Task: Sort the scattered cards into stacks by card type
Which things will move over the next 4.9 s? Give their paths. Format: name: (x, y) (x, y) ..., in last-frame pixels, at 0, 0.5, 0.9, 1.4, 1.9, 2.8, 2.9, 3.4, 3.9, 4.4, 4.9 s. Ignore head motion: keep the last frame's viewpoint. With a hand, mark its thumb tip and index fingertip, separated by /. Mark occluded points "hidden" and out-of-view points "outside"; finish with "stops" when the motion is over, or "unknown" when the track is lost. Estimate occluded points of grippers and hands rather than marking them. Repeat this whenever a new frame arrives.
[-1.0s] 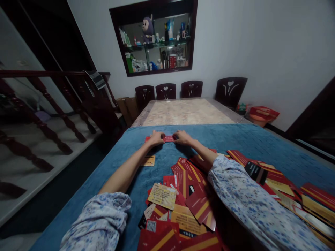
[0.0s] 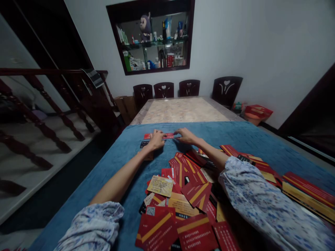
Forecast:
bright red card: hidden hidden (192, 154) (193, 155) (192, 155) (190, 154) (190, 154) (191, 154) (190, 151) (187, 148) (185, 147)
left hand: (164, 141)/(167, 138) (171, 150)/(176, 145) (181, 156)/(186, 152) (179, 164)/(194, 158) (181, 161)/(189, 161) (179, 153)/(185, 150) (179, 153)/(185, 150) (180, 155)/(186, 152) (180, 152)/(187, 148) (178, 150)/(183, 142) (176, 153)/(181, 142)
right hand: (176, 139)/(173, 135) (186, 144)/(182, 142) (195, 156)/(193, 152) (196, 165)/(198, 162) (199, 167)/(198, 164) (205, 154)/(197, 154) (205, 154)/(197, 154) (203, 155)/(197, 154) (200, 155)/(192, 144) (197, 154)/(193, 144) (193, 153)/(192, 143)

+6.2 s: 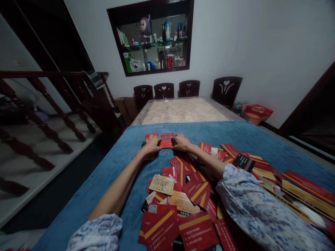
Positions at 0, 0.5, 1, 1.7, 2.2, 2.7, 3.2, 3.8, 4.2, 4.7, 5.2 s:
left hand: (160, 149)/(162, 143) (160, 149)/(162, 145) (159, 148)/(162, 146) (160, 149)/(163, 147) (161, 143)/(165, 142) (161, 143)/(165, 143) (171, 150)/(177, 147) (200, 162)/(202, 162) (199, 163)/(202, 164) (200, 165)/(207, 162) (201, 166)/(206, 164)
right hand: (171, 148)/(172, 143) (172, 148)/(173, 144) (172, 147)/(173, 144) (172, 148)/(173, 144) (174, 139)/(173, 138) (176, 141)/(173, 139) (188, 139)/(183, 138) (214, 161)/(212, 161) (218, 165)/(217, 165) (211, 167)/(212, 162) (213, 167)/(211, 162)

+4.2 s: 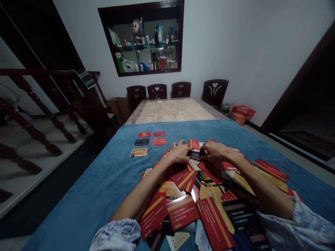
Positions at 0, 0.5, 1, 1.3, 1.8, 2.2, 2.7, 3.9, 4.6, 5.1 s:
black card: (195, 155) (196, 155) (196, 155) (197, 155) (193, 151) (193, 150) (194, 149) (187, 145) (160, 143) (145, 142)
left hand: (187, 158)/(190, 158) (188, 159)/(195, 156) (188, 159)/(193, 157) (189, 158)/(191, 160) (186, 151)/(189, 153) (183, 148)/(190, 148) (183, 149)/(193, 145) (179, 152)/(183, 143) (153, 148)/(157, 141) (138, 147)/(144, 139)
right hand: (203, 158)/(203, 158) (198, 160)/(198, 156) (199, 160)/(198, 156) (200, 161)/(196, 156) (203, 155)/(198, 156) (204, 151)/(197, 151) (201, 152)/(196, 146) (193, 151)/(191, 143) (166, 148)/(167, 141) (150, 147)/(151, 140)

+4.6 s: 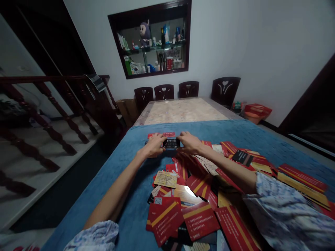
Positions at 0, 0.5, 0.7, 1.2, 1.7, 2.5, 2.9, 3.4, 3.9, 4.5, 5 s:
black card: (171, 144) (155, 143) (151, 142) stops
pale gold card: (166, 179) (166, 179) (166, 179) (166, 179) (166, 179) (166, 179) (166, 179) (166, 179) (167, 181) (165, 172) (165, 164)
left hand: (164, 149)/(168, 142) (148, 147)/(153, 139) (146, 147)/(150, 142) (145, 148)/(150, 145) (145, 148)/(150, 144) (145, 148)/(149, 144) (152, 156)/(157, 152) (159, 176)/(165, 172) (165, 186)/(169, 175) (159, 173)/(165, 172) (157, 168)/(162, 166)
right hand: (178, 150)/(178, 142) (160, 148)/(161, 141) (157, 148)/(158, 141) (157, 148)/(158, 142) (157, 147)/(157, 141) (160, 147)/(159, 143) (167, 157)/(164, 153) (176, 183)/(169, 175) (176, 185)/(172, 183) (172, 174)/(168, 175) (174, 165)/(174, 169)

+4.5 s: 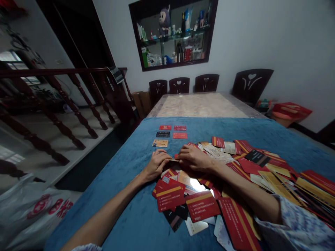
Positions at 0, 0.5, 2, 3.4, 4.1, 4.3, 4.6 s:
pale gold card: (173, 160) (173, 153) (173, 157) (179, 144) (193, 133) (194, 130) (195, 126)
left hand: (168, 160)/(173, 160) (166, 155)/(170, 154) (169, 162)/(173, 157) (172, 152)/(175, 139) (184, 140)/(187, 132) (186, 137)/(189, 129) (188, 133)/(190, 127)
right hand: (179, 162)/(176, 162) (182, 154)/(182, 158) (175, 157)/(174, 158) (186, 150)/(181, 143) (200, 140)/(195, 132) (200, 137)/(197, 131) (201, 133)/(199, 129)

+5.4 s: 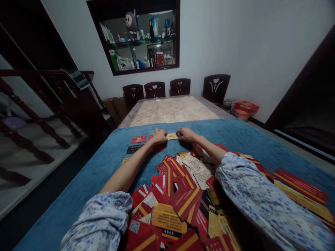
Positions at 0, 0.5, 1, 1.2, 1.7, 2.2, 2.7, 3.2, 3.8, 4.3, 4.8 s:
red card with gold stripe: (197, 150) (197, 150) (197, 150) (197, 150) (197, 150) (195, 152) (193, 151) (193, 151) (191, 147) stops
left hand: (166, 142)/(167, 140) (167, 141)/(168, 140) (170, 139)/(172, 137) (175, 142)/(178, 138) (196, 156)/(195, 156) (202, 159)/(192, 159) (195, 155)/(191, 155) (192, 153)/(191, 155) (182, 148)/(187, 146) (179, 146)/(184, 143) (179, 147)/(184, 145)
right hand: (178, 139)/(177, 137) (178, 139)/(177, 137) (186, 137)/(181, 135) (192, 142)/(186, 139) (200, 150)/(190, 146) (197, 150)/(190, 147) (201, 154)/(189, 149) (197, 153)/(193, 148) (197, 143)/(194, 145) (200, 145)/(191, 142) (198, 146)/(198, 147)

